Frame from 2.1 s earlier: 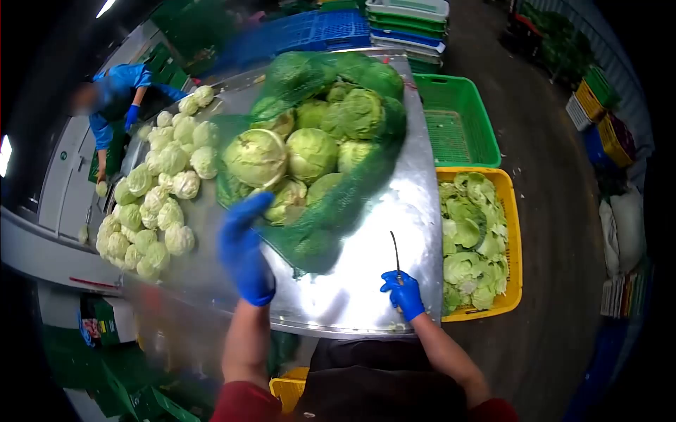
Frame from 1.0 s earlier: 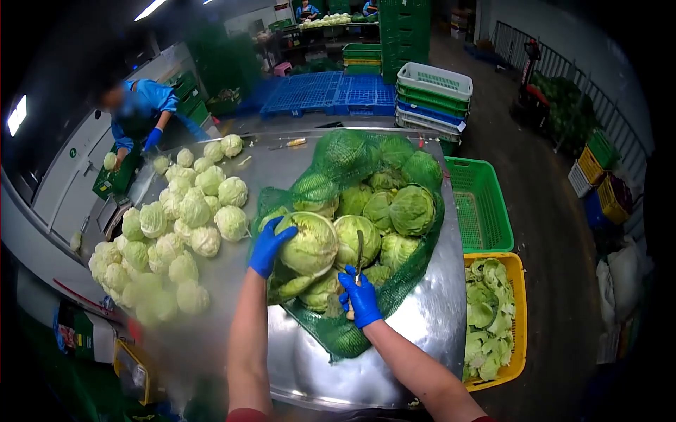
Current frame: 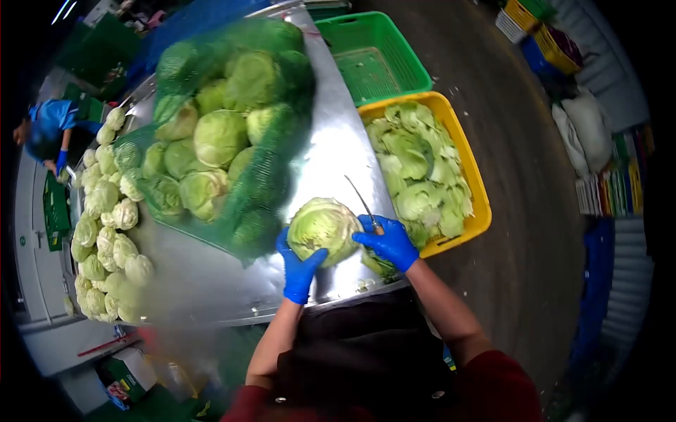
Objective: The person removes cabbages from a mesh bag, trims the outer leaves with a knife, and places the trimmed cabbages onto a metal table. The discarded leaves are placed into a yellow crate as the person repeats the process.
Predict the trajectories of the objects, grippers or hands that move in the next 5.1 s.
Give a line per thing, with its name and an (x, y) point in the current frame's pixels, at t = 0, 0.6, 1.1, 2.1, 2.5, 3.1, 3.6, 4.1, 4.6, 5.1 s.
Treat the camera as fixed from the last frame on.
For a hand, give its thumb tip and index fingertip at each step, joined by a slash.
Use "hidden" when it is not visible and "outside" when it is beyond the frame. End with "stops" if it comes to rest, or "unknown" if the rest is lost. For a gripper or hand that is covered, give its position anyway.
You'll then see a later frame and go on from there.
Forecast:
curved knife: (367, 209) (367, 238) (372, 247) (383, 263) (373, 243) (358, 212) hidden hidden hidden (321, 213)
large cabbage: (323, 231) (332, 223) (336, 220) (337, 266) (319, 263) (338, 228) (348, 226) (331, 242) (333, 235) (318, 245)
bunch of loose cabbage leaves: hidden hidden hidden hidden hidden hidden hidden hidden (368, 228) (361, 243)
left hand: (325, 250)/(291, 228) (336, 243)/(297, 214) (349, 240)/(306, 212) (329, 277)/(293, 253) (299, 279)/(292, 241) (358, 250)/(308, 206) (364, 245)/(321, 202) (326, 259)/(287, 215) (346, 262)/(305, 216) (342, 268)/(284, 239)
right hand: (356, 234)/(359, 226) (364, 243)/(370, 236) (365, 241)/(372, 231) (379, 268)/(369, 238) (426, 211)/(436, 181) (357, 235)/(372, 208) (368, 211)/(367, 201) (344, 237)/(347, 203) (358, 197)/(367, 187) (330, 239)/(330, 205)

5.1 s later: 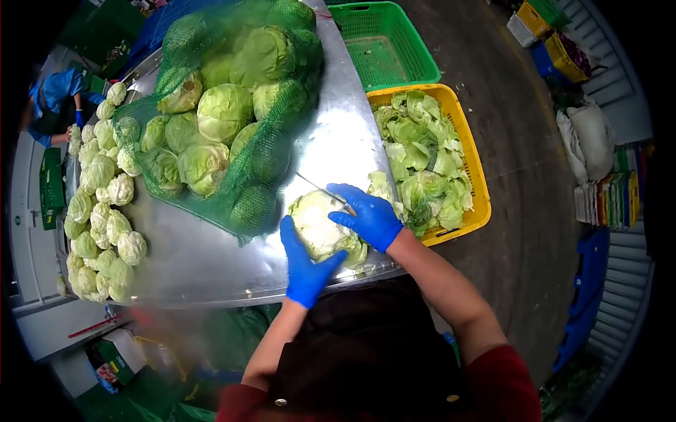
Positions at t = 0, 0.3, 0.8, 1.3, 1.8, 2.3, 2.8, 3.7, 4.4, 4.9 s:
curved knife: (325, 192) (355, 175) (333, 186) (346, 171) (357, 185) (383, 161) (392, 134) hidden (378, 174) (370, 176)
large cabbage: (321, 225) (323, 216) (324, 209) (333, 210) (330, 205) (351, 169) (362, 169) (350, 179) (350, 194) (350, 183)
bunch of loose cabbage leaves: (357, 229) (348, 241) stops
left hand: (344, 251)/(286, 216) (338, 242)/(288, 203) (330, 239)/(298, 177) (346, 235)/(304, 192) (337, 243)/(291, 210) (364, 197)/(318, 156) (369, 196)/(332, 152) (361, 202)/(323, 157) (353, 235)/(309, 198) (371, 199)/(325, 149)
right hand: (333, 219)/(335, 184) (345, 181)/(348, 163) (338, 207)/(341, 176) (343, 181)/(349, 179) (342, 192)/(344, 172) (378, 178)/(378, 184) (388, 144)/(390, 138) (370, 154)/(383, 155) (360, 181)/(363, 161) (380, 194)/(392, 159)

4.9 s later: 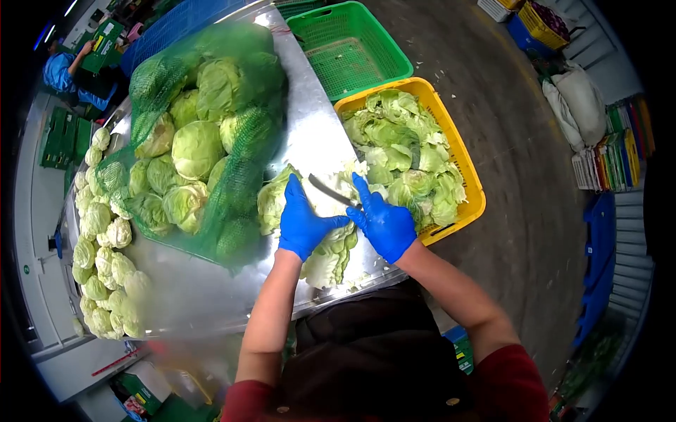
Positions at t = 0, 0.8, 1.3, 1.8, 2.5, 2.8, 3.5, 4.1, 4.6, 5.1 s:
curved knife: (338, 196) (356, 167) (315, 221) (332, 207) (333, 226) (375, 221) (386, 214) hidden hidden hidden
large cabbage: (320, 206) (317, 214) (311, 209) (316, 219) (325, 220) (323, 219) (301, 226) (300, 229) (318, 245) (320, 222)
left hand: (345, 218)/(293, 175) (331, 241)/(285, 195) (329, 235)/(283, 192) (331, 245)/(286, 196) (345, 243)/(296, 196) (336, 245)/(289, 199) (312, 258)/(270, 212) (320, 251)/(276, 213) (319, 274)/(307, 208) (341, 245)/(282, 211)
right hand: (352, 213)/(359, 176) (345, 175)/(358, 170) (333, 234)/(327, 210) (340, 228)/(344, 219) (343, 242)/(348, 221) (360, 225)/(362, 215) (370, 216)/(379, 192) (335, 218)/(338, 201) (340, 217)/(351, 169) (343, 226)/(356, 203)

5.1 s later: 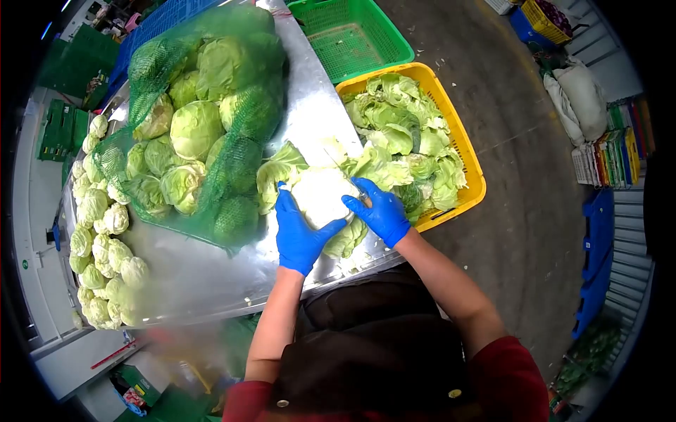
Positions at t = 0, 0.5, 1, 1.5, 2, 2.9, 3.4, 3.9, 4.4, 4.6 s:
curved knife: hidden (332, 186) (336, 179) (372, 176) (304, 211) (293, 193) (322, 197) (316, 173) (327, 201) (331, 199)
large cabbage: (321, 198) (328, 189) (326, 192) (323, 229) (319, 222) (321, 234) (320, 239) (319, 240) (321, 242) (294, 255)
bunch of loose cabbage leaves: (336, 240) (336, 240) (336, 240) (336, 240) (336, 240) (336, 240) (336, 240) (336, 240) (336, 240) (325, 207)
left hand: (342, 222)/(282, 187) (351, 208)/(292, 169) (355, 209)/(298, 169) (336, 261)/(288, 223) (342, 225)/(288, 195) (343, 236)/(282, 220) (342, 253)/(277, 230) (338, 253)/(265, 226) (337, 246)/(299, 227) (285, 257)/(267, 242)
right hand: (344, 203)/(357, 181) (353, 201)/(355, 173) (356, 197)/(358, 173) (365, 186)/(373, 176) (324, 220)/(309, 192) (310, 196)/(303, 184) (318, 215)/(312, 186) (313, 180)/(318, 177) (334, 213)/(335, 201) (340, 206)/(339, 197)

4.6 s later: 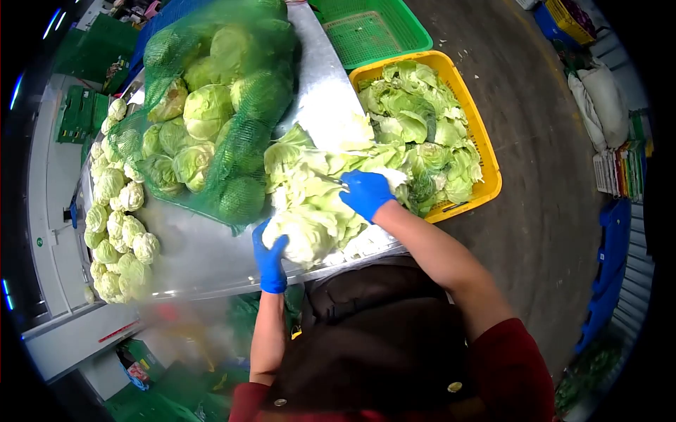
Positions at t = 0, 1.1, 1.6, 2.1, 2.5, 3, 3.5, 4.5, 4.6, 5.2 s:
curved knife: (336, 183) (322, 202) (339, 193) (291, 202) (319, 149) (348, 195) (362, 182) (322, 167) stops
large cabbage: (295, 236) (288, 219) (281, 215) (257, 227) (148, 253) (110, 234) (109, 249) (118, 294) (117, 289) (115, 275)
bunch of loose cabbage leaves: (327, 190) (418, 123) (418, 123) (418, 123) (418, 123) (418, 123) (418, 123) hidden hidden hidden
left hand: (285, 237)/(270, 221) (317, 218)/(299, 193) (317, 218)/(303, 197) (269, 227)/(260, 210) (139, 268)/(136, 248) (108, 250)/(100, 233) (102, 261)/(101, 246) (113, 304)/(108, 291) (111, 300)/(107, 286) (121, 274)/(114, 290)
right hand: (344, 190)/(344, 181) (308, 230)/(295, 190) (321, 211)/(318, 169) (276, 240)/(274, 215) (305, 182)/(303, 172) (341, 171)/(341, 177) (354, 177)/(355, 174) (182, 268)/(168, 256) (169, 269)/(156, 250) (148, 264)/(133, 237)

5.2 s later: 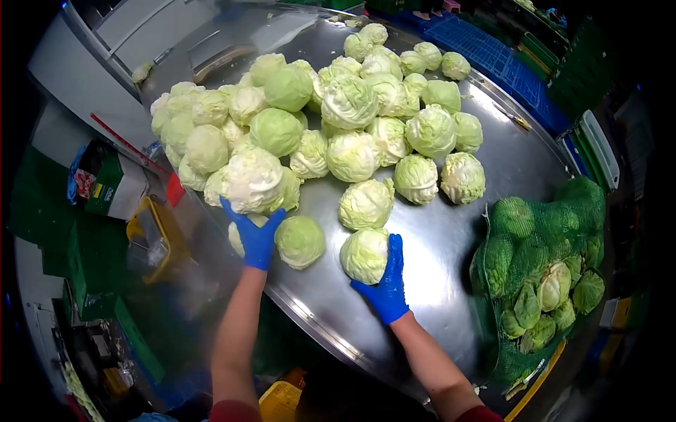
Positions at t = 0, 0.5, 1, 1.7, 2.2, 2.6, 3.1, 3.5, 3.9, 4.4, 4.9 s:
curved knife: (526, 379) (526, 379) (526, 379) (526, 379) (526, 379) (526, 379) (526, 379) (526, 379) (526, 379) (526, 379) (512, 396)
large cabbage: (252, 180) (248, 164) (246, 118) (244, 67) (272, 58) (272, 58) (272, 58) (272, 58) hidden hidden hidden
pale trimmed cabbage: (367, 255) (350, 234) (315, 148) (311, 93) (364, 53) (364, 53) (364, 53) hidden hidden hidden hidden
pale trimmed cabbage: (463, 177) (463, 177) (463, 177) (463, 177) (463, 177) (446, 169) (333, 114) (294, 88) hidden hidden hidden
light green trimmed cabbage: (300, 242) (300, 242) (300, 242) (300, 242) (300, 242) (303, 205) (264, 151) (259, 150) hidden hidden hidden
left hand: (279, 210)/(221, 194) (261, 174)/(224, 173) (245, 117)/(228, 116) (230, 54)/(241, 62) (291, 173)/(281, 127) (311, 220)/(318, 182) (277, 161)/(267, 129) (253, 163)/(239, 139) (298, 263)/(288, 241) (486, 392)/(495, 377) (561, 349)/(567, 337)
right hand: (353, 279)/(395, 238) (333, 256)/(370, 216) (300, 164)/(339, 138) (298, 110)/(328, 78) (445, 148)/(479, 126) (440, 171)/(468, 158) (321, 116)/(361, 100) (330, 70)/(326, 71) (348, 294)/(344, 278) (526, 385)/(537, 384) (522, 393)/(522, 389)

